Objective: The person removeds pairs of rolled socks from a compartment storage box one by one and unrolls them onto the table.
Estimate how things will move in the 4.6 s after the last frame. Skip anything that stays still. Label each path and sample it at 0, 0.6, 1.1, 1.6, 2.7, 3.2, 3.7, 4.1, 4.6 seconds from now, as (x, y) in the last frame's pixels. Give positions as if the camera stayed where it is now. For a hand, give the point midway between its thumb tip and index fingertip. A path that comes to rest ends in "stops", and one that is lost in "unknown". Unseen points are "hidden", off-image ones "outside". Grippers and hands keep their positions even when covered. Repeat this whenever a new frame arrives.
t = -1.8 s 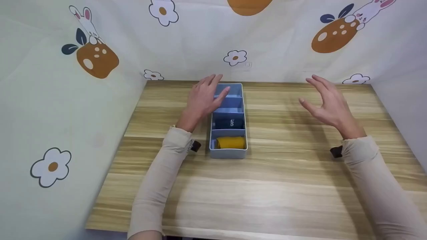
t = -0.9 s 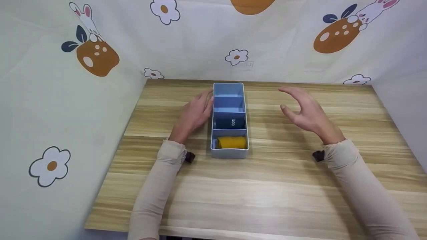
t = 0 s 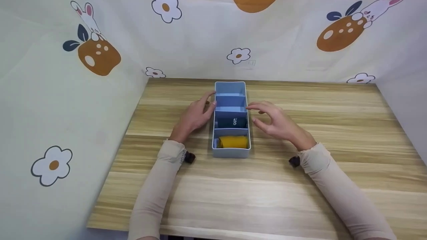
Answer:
right hand: (246, 117) (234, 124) (233, 123) (232, 125) (232, 143) (232, 146) stops

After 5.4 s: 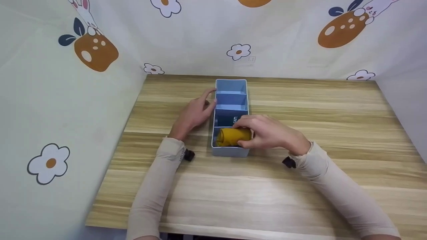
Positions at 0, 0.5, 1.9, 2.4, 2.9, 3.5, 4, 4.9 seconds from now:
yellow sock with striped cuff: (234, 137) (240, 131) (273, 128) (272, 132) (272, 131) (275, 129) (280, 131) (280, 129)
yellow sock with striped cuff: (234, 137) (240, 131) (273, 128) (272, 132) (272, 131) (275, 129) (280, 131) (279, 131)
left hand: (215, 96) (215, 96) (214, 96) (214, 95) (213, 90) (257, 113) (276, 129) (270, 131)
right hand: (233, 139) (240, 134) (272, 132) (270, 134) (272, 132) (276, 130) stops

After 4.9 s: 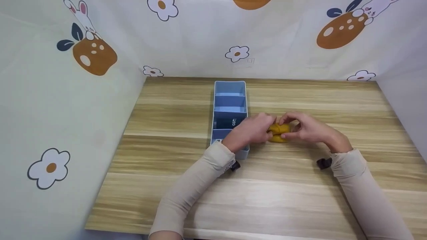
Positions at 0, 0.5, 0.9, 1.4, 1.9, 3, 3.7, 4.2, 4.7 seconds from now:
yellow sock with striped cuff: (278, 133) (277, 133) (275, 134) (274, 134) (273, 134) (271, 130) stops
left hand: (269, 133) (270, 129) (269, 126) (271, 127) (270, 123) (269, 113) (269, 114) (267, 112) (265, 111)
right hand: (278, 133) (276, 128) (279, 126) (278, 126) (277, 123) (277, 119) (276, 118) (276, 113) (274, 112)

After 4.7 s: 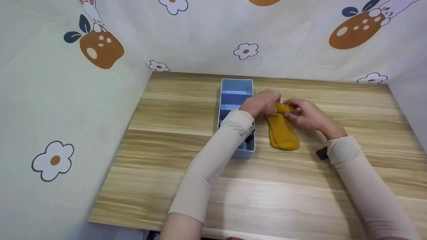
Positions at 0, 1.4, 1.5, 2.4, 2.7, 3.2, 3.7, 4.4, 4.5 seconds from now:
left hand: (272, 110) (272, 102) (273, 102) (275, 99) (273, 103) (273, 102) (273, 93) stops
right hand: (281, 112) (283, 106) (284, 106) (279, 107) (280, 104) (279, 104) (278, 101) (284, 97) (284, 96)

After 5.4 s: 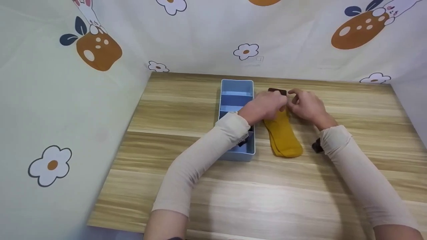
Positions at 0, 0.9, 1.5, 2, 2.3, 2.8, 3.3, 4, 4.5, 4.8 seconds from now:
yellow sock with striped cuff: (282, 127) (285, 129) (285, 128) (285, 128) (285, 126) (286, 123) (287, 122) (289, 122) (302, 124) (302, 124)
yellow sock with striped cuff: (277, 130) (276, 139) (276, 139) (275, 139) (276, 138) (278, 137) (278, 136) (279, 134) (284, 127) (284, 126)
left hand: (276, 115) (272, 135) (272, 133) (272, 133) (270, 133) (273, 133) (276, 132) (274, 133) (278, 133) (280, 127)
right hand: (286, 101) (282, 107) (283, 107) (282, 106) (280, 105) (280, 105) (282, 109) (289, 112) (305, 112) (301, 111)

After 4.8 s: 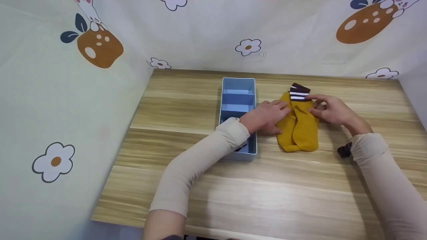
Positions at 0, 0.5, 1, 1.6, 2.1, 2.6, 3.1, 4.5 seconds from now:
yellow sock with striped cuff: (287, 123) (286, 120) (285, 119) (280, 119) (279, 120) (278, 119) stops
left hand: (283, 124) (279, 130) (277, 129) (271, 131) (270, 132) (268, 131) (267, 131) (257, 105)
right hand: (304, 107) (301, 105) (300, 106) (298, 103) (291, 114) (291, 127) (290, 124) (278, 114)

